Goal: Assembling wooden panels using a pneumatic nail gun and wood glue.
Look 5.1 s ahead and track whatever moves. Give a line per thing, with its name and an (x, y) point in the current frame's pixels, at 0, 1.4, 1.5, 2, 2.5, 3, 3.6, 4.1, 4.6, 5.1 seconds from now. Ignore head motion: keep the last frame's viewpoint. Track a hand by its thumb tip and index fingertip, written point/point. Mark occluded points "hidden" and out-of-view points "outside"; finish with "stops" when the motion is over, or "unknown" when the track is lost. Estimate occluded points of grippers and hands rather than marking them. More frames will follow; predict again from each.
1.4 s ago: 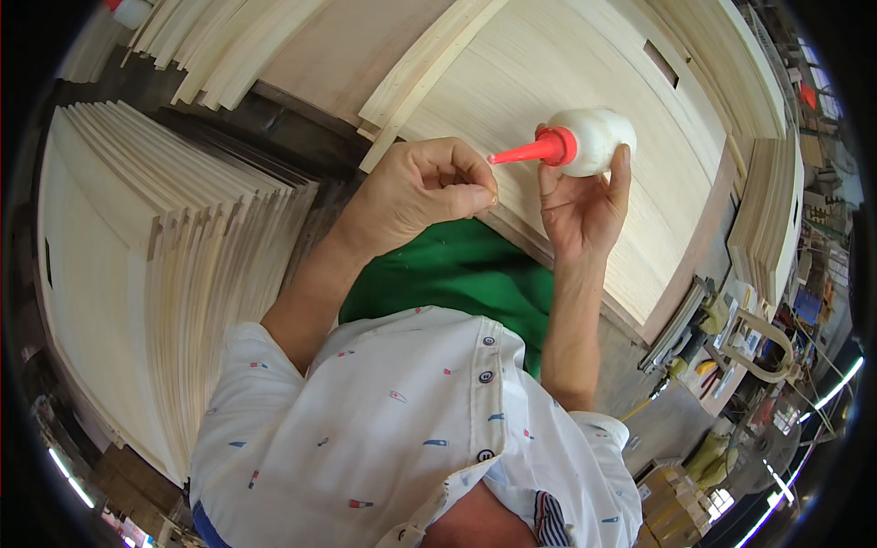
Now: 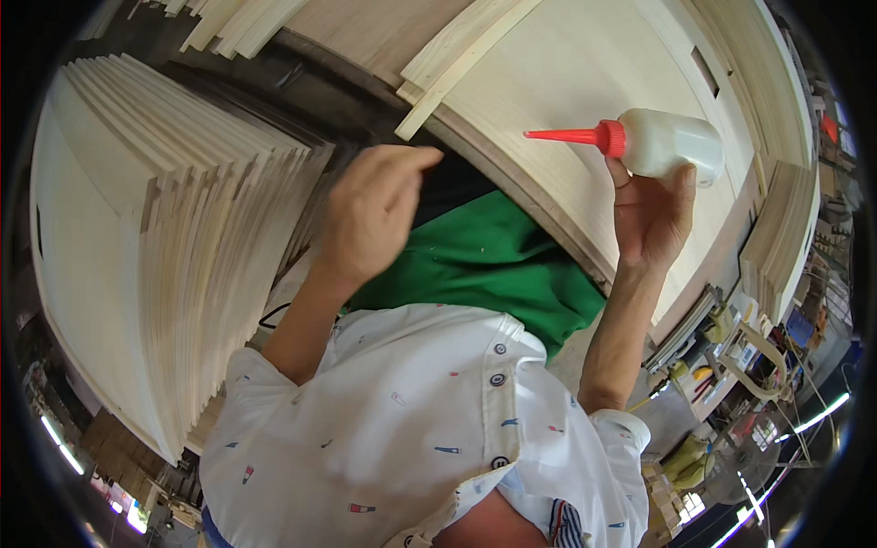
white glue bottle with red nozzle: (660, 145) (596, 77) (591, 76) (617, 55) (662, 20) outside outside (727, 18) (773, 118) (785, 191)
left hand: (411, 176)/(426, 156) (587, 196)/(593, 190) (587, 195)/(592, 190) (582, 198)/(596, 183) (584, 200)/(595, 186) (580, 199)/(599, 183) (568, 182)/(590, 161) (566, 168)/(581, 170) (548, 163)/(559, 166) (540, 159)/(545, 139)
right hand: (692, 169)/(670, 125) (593, 100)/(602, 60) (589, 100)/(598, 60) (621, 69)/(622, 42) (667, 24)/(665, 11) outside outside (726, 9)/(739, 15) (771, 109)/(782, 115) (787, 184)/(793, 188)

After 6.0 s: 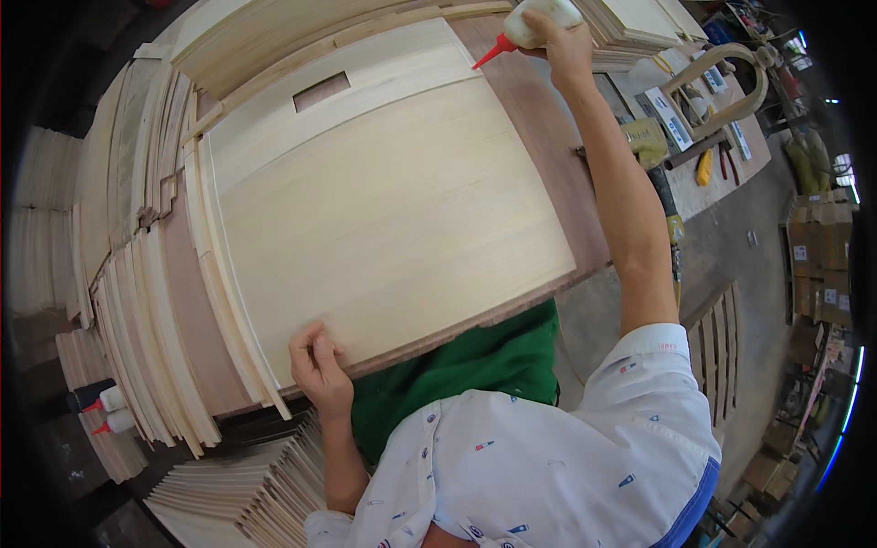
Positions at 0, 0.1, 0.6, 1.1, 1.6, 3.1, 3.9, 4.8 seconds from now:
white glue bottle with red nozzle: (539, 21) (547, 32) (597, 104) (640, 184) (675, 255) (522, 316) (707, 166) (594, 91)
left hand: (317, 338)/(319, 325) (315, 336)/(317, 323) (311, 326)/(310, 310) (311, 323)/(314, 309) (307, 318)/(306, 299) (277, 282)/(281, 276) (314, 419)/(317, 425) (259, 359)/(251, 347)
right hand: (532, 13)/(535, 3) (541, 25)/(544, 15) (592, 88)/(591, 78) (634, 173)/(634, 153) (683, 241)/(679, 212) (536, 296)/(551, 251) (725, 159)/(713, 134) (588, 77)/(577, 58)

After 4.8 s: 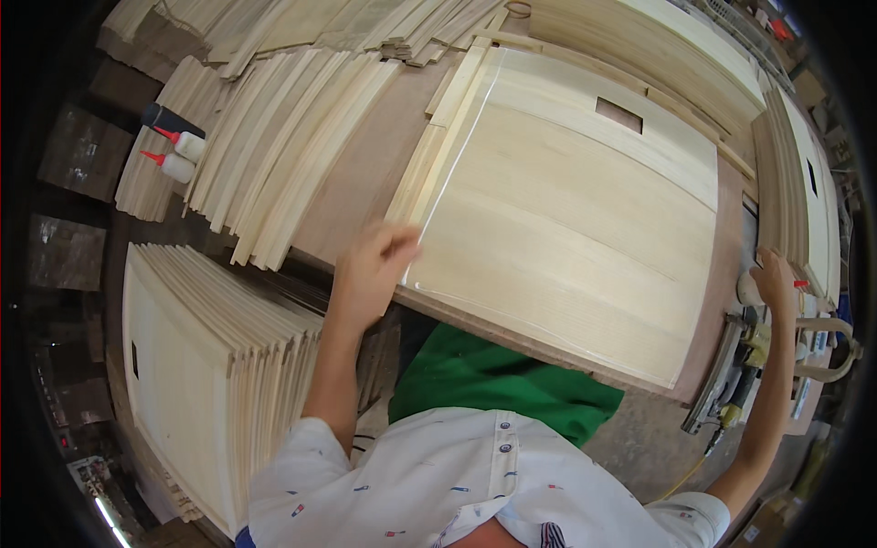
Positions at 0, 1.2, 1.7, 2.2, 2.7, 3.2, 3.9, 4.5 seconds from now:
long pale wooden strip: hidden (455, 89) (463, 181) (450, 165) (450, 162) (448, 161) (399, 163) (456, 174)
olive-green pneumatic nail gun: (741, 356) (741, 356) (741, 356) (741, 356) (741, 356) (741, 356) (741, 349) (755, 222)
left hand: (413, 248)/(411, 232) (410, 165)/(427, 171) (428, 314)/(414, 263) (418, 300)/(410, 256) (410, 291)/(406, 262) (481, 107)/(473, 85) (468, 84)/(462, 68) (491, 94)/(485, 74)
right hand: (759, 271)/(762, 252) (563, 186)/(566, 164) (479, 156)/(497, 139) (467, 140)/(481, 126) (576, 240)/(575, 222) (730, 347)/(737, 332) (745, 361)/(746, 364) (754, 225)/(757, 229)

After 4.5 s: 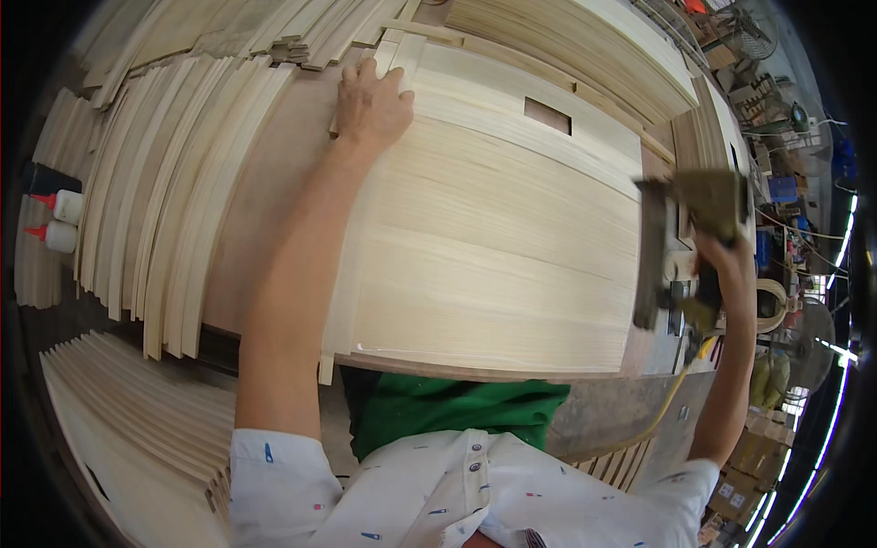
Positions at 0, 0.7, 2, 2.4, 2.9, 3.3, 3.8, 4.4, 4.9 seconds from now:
long pale wooden strip: (363, 192) (369, 188) (346, 214) (350, 214) (350, 226) (348, 233) stops
olive-green pneumatic nail gun: (696, 230) (473, 32) (588, 376) (589, 370) (586, 366) (583, 365) stops
left hand: (400, 95)/(393, 72) (404, 96)/(398, 73) (365, 227)/(370, 207) (366, 228)/(368, 211) (373, 227)/(371, 208) (370, 224)/(368, 218) (373, 223)/(369, 218) (372, 216)/(369, 214) (370, 213)/(372, 213)
right hand: (695, 233)/(695, 233) (473, 11)/(484, 22) (593, 356)/(605, 341) stops

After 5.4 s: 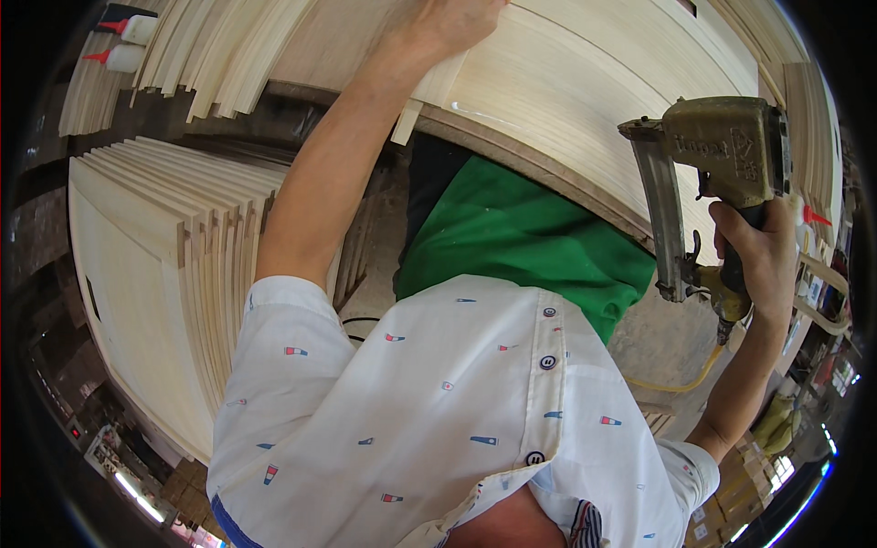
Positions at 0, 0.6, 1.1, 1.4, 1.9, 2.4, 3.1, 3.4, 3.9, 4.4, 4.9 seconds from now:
long pale wooden strip: (474, 14) (494, 12) (436, 59) (424, 69) outside outside stops
olive-green pneumatic nail gun: (714, 185) (692, 154) (544, 84) (541, 85) (675, 136) (687, 143) stops
left hand: outside outside outside outside (493, 1)/outside outside outside stops
right hand: (716, 206)/(725, 204) (695, 192)/(706, 182) (552, 116)/(570, 94) (543, 116)/(574, 97) (684, 171)/(689, 151) (693, 179)/(697, 155) stops

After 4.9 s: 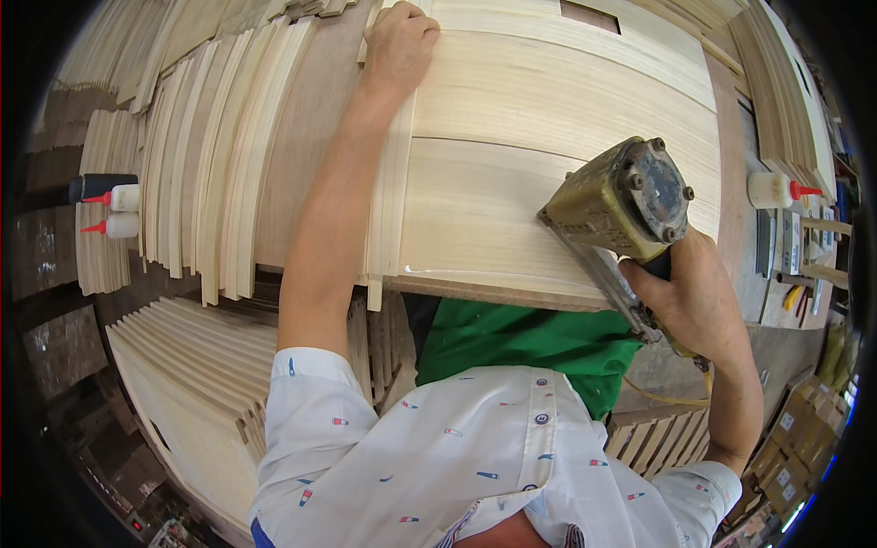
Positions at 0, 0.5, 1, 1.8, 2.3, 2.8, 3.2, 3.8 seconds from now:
olive-green pneumatic nail gun: (623, 222) (625, 223) (634, 214) outside outside (500, 11) (480, 17) (462, 81)
left hand: (437, 31)/(434, 28) (436, 29)/(433, 31) (401, 43)/(380, 16) (407, 69)/(382, 23) (407, 67)/(383, 22) (405, 65)/(382, 20) stops
right hand: (631, 267)/(642, 228) (632, 267)/(643, 231) (644, 255)/(649, 229) outside outside outside outside/(483, 5) (465, 91)/(492, 91)

